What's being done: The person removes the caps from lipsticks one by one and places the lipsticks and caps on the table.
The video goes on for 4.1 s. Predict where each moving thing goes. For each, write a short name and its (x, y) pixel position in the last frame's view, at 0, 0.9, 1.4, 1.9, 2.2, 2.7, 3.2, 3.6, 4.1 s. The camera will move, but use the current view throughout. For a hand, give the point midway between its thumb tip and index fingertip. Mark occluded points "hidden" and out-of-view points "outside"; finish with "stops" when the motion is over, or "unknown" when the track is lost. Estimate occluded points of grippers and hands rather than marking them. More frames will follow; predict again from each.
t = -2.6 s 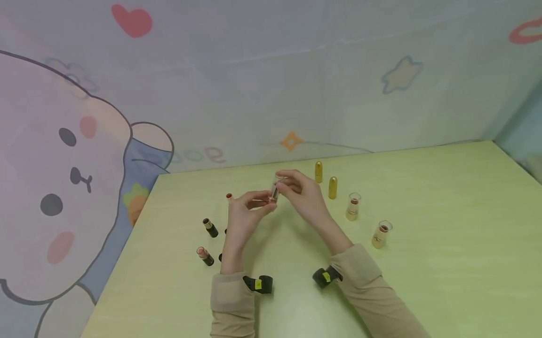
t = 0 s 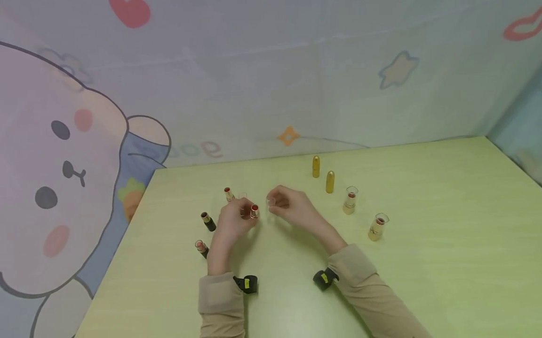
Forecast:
slim clear lipstick cap: (270, 206) (272, 215) (270, 216) (270, 215) (269, 215) (270, 218) (270, 218) (270, 218) hidden
left hand: (266, 211) (265, 214) (264, 215) (265, 212) (266, 209) (266, 203) (269, 197) (276, 193) (297, 188)
right hand: (276, 201) (277, 211) (277, 211) (275, 210) (274, 208) (274, 197) (283, 190) (295, 190) (319, 192)

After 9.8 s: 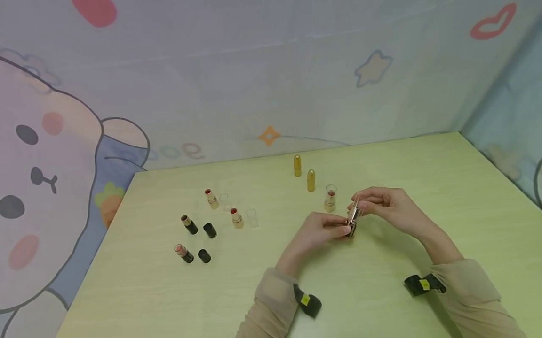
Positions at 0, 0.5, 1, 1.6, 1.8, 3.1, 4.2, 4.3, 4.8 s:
flared clear lipstick cap: (356, 208) (358, 205) (365, 199) (373, 209) (371, 215) (364, 228) stops
left hand: (352, 222) (351, 221) (352, 220) (351, 223) (350, 224) (348, 228) (325, 209) (325, 206) (329, 199)
right hand: (356, 200) (359, 197) (368, 194) (368, 207) (366, 211) (360, 223) (361, 203) (358, 199) (346, 188)

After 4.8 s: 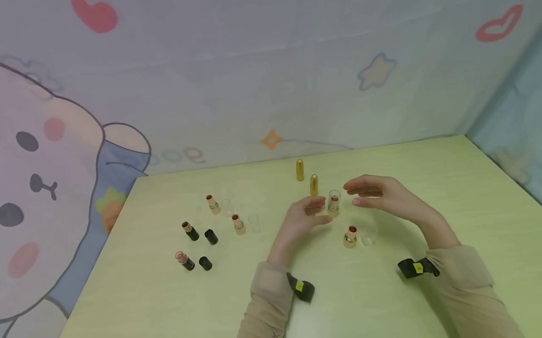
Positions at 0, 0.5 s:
right hand: (349, 193) (336, 192)

